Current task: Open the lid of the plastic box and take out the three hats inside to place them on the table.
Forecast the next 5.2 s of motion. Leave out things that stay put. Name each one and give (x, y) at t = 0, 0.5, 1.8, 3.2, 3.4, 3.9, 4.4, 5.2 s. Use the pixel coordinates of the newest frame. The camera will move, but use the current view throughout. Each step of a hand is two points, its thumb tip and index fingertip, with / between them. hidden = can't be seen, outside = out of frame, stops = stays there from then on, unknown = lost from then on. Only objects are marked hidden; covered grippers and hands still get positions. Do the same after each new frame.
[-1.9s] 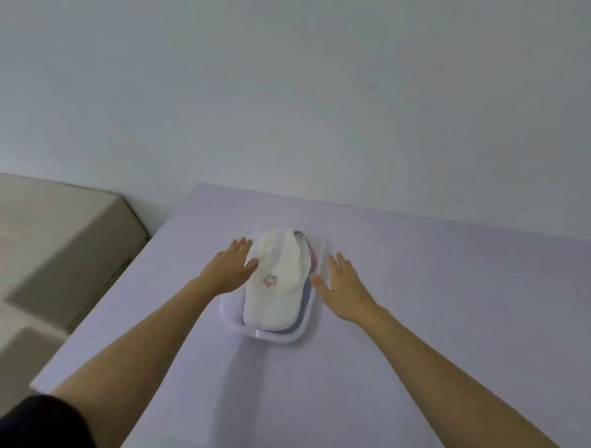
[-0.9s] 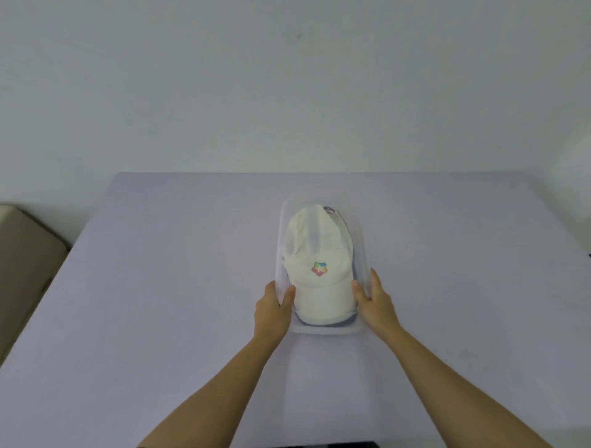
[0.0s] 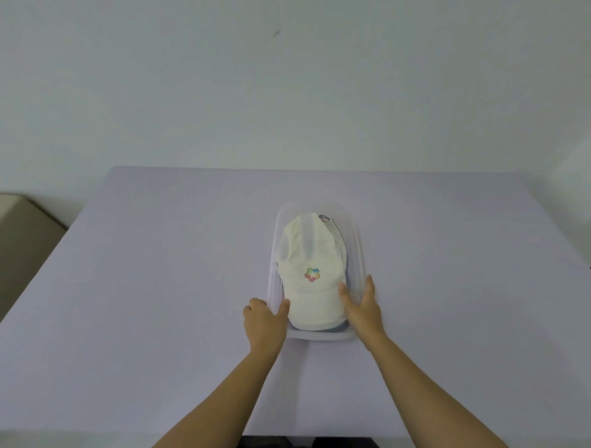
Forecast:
clear plastic lid: (316, 271) (315, 270) (219, 262) (232, 277) stops
white cap with colorful logo: (312, 271) (312, 271) (312, 271) (312, 271) (310, 268) (317, 242) (397, 243) (387, 209)
left hand: (286, 300)/(270, 308) (293, 306)/(272, 317) (183, 300)/(172, 287) (274, 277)/(265, 268) (271, 278)/(267, 273) (270, 280)/(264, 270) stops
right hand: (343, 284)/(368, 275) (346, 282)/(365, 279) (357, 305)/(364, 286) (336, 323)/(318, 271) (338, 322)/(318, 271) (348, 292)/(343, 247) (425, 289)/(410, 250) (376, 255)/(371, 221)

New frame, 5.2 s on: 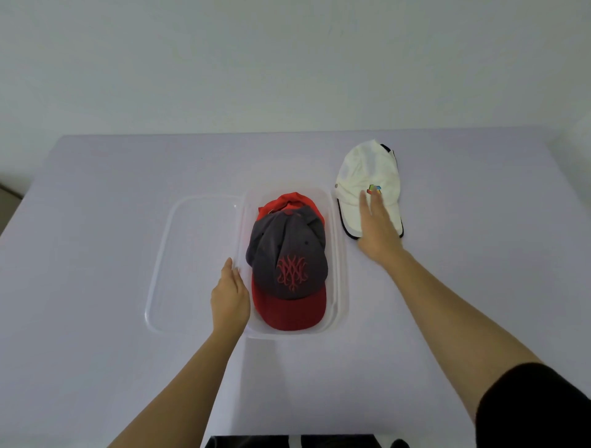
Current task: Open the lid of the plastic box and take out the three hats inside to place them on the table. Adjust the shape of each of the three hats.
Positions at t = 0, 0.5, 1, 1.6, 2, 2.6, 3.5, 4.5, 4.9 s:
white cap with colorful logo: (368, 188) (373, 176) stops
gray cap with maroon brim: (288, 266) (283, 264) (280, 233) (399, 292) (385, 276) (379, 283) stops
red cap with black patch: (290, 201) (290, 201) (290, 201) (290, 201) (290, 201) (286, 254) (385, 193) (465, 259) (469, 256)
left hand: (234, 269)/(228, 259) (234, 270)/(228, 260) (235, 271)/(231, 260) (236, 273)/(235, 265) (235, 274)/(235, 266) (234, 273)/(233, 264) (346, 172)/(340, 153) (447, 254)/(428, 240) (406, 277)/(398, 247)
right hand: (360, 237)/(355, 196) (306, 318)/(278, 255) (318, 275)/(294, 233) (407, 354)/(411, 310) (407, 348)/(393, 295) (278, 261)/(309, 243) (404, 193)/(418, 186) (478, 254)/(488, 250) (448, 298)/(442, 261)

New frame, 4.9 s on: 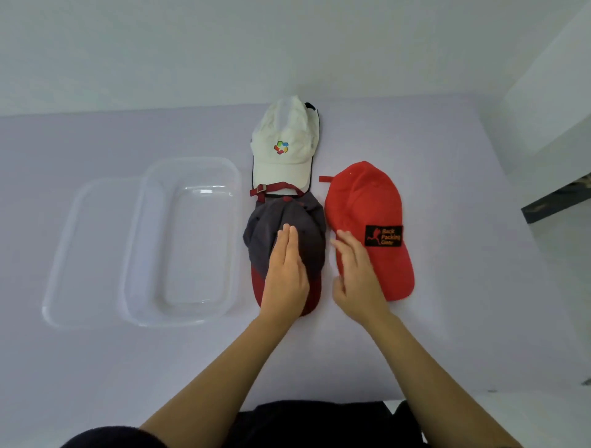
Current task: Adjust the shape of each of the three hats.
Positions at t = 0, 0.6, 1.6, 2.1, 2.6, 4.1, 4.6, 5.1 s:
gray cap with maroon brim: (284, 245) (279, 249) (289, 241) (282, 232) (281, 210) (279, 211) (295, 216) (285, 245)
left hand: (295, 254)/(288, 224) (283, 301)/(276, 256) (289, 276)/(276, 238) (284, 274)/(267, 233) (264, 271)/(258, 227) (262, 265)/(253, 211) (257, 285)/(265, 227) (254, 178)/(271, 189)
right hand: (341, 273)/(335, 236) (317, 303)/(305, 259) (315, 272)/(311, 254) (304, 261)/(307, 233) (315, 267)/(303, 214) (311, 255)/(321, 206) (331, 241)/(316, 223) (323, 262)/(315, 235)

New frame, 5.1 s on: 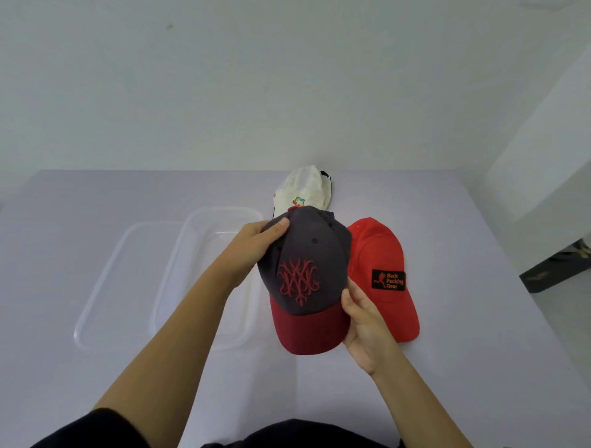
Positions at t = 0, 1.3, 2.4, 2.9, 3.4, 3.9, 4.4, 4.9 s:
gray cap with maroon brim: (307, 275) (307, 302) (304, 289) (333, 293) stops
red cap with black patch: (382, 275) (382, 275) (382, 275) (375, 275) (377, 271) (389, 259) (395, 245) (389, 238)
left hand: (288, 217)/(299, 228) (300, 270)/(295, 274) (275, 247)/(274, 256) (355, 305)/(358, 270) (375, 321)/(371, 280) (381, 297)/(364, 262) (376, 280)/(367, 250) (375, 276)/(351, 247)
right hand: (339, 289)/(332, 268) (323, 278)/(329, 272) (321, 266)/(330, 257) (406, 334)/(405, 280) (397, 322)/(406, 286) (415, 310)/(418, 275) (419, 280)/(419, 253) (402, 284)/(420, 247)

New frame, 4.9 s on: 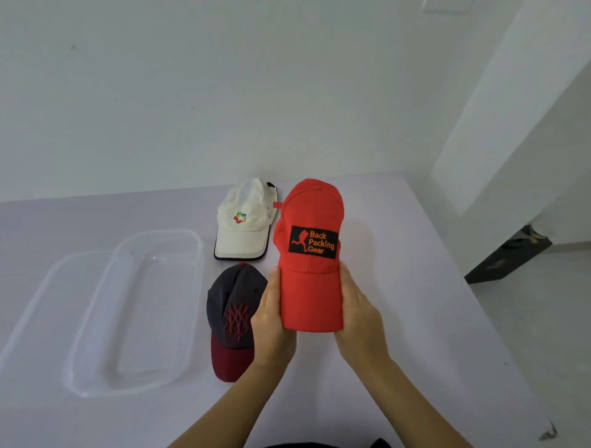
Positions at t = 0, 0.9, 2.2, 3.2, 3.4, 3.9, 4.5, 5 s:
red cap with black patch: (310, 253) (335, 270) (321, 321) (309, 315) (320, 315) (327, 329) (323, 321) (316, 322)
left hand: (296, 294)/(276, 265) (275, 312)/(280, 266) (312, 259)/(314, 262) (301, 243)/(308, 237) (304, 241)/(315, 245) (319, 276)/(319, 283) (319, 264)/(308, 259) (245, 226)/(251, 206)
right hand: (323, 300)/(340, 260) (370, 264)/(345, 264) (334, 248)/(332, 276) (363, 244)/(329, 260) (376, 241)/(341, 272) (364, 269)/(358, 301) (355, 277)/(349, 276) (283, 237)/(282, 213)

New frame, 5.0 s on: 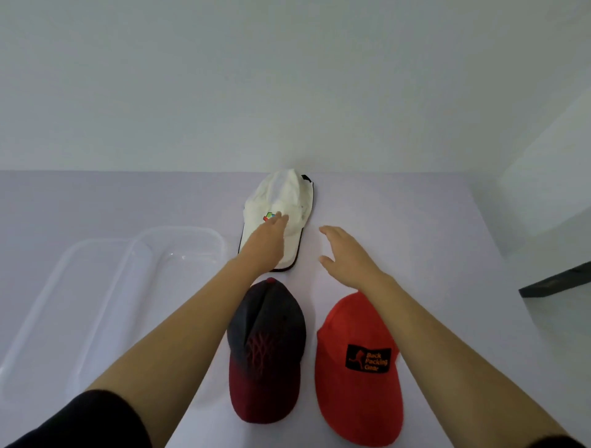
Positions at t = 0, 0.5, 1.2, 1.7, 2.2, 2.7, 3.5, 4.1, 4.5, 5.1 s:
white cap with colorful logo: (277, 212) (274, 213) (278, 196) (298, 174) (295, 206) (285, 210) (264, 237) (255, 220) (269, 220) (281, 250)
left hand: (277, 237)/(285, 211) (256, 260)/(263, 219) (268, 236)/(264, 194) (272, 229)/(272, 189) (253, 261)/(264, 229) (248, 269)/(267, 238) (237, 299)/(237, 245) (241, 266)/(246, 252) (233, 282)/(226, 228) (214, 310)/(221, 239)
right hand: (321, 254)/(321, 223) (277, 277)/(278, 218) (297, 231)/(310, 186) (321, 231)/(334, 177) (314, 268)/(333, 213) (285, 262)/(305, 214) (273, 301)/(300, 233) (253, 289)/(275, 231) (279, 290)/(309, 224) (293, 316)/(284, 268)

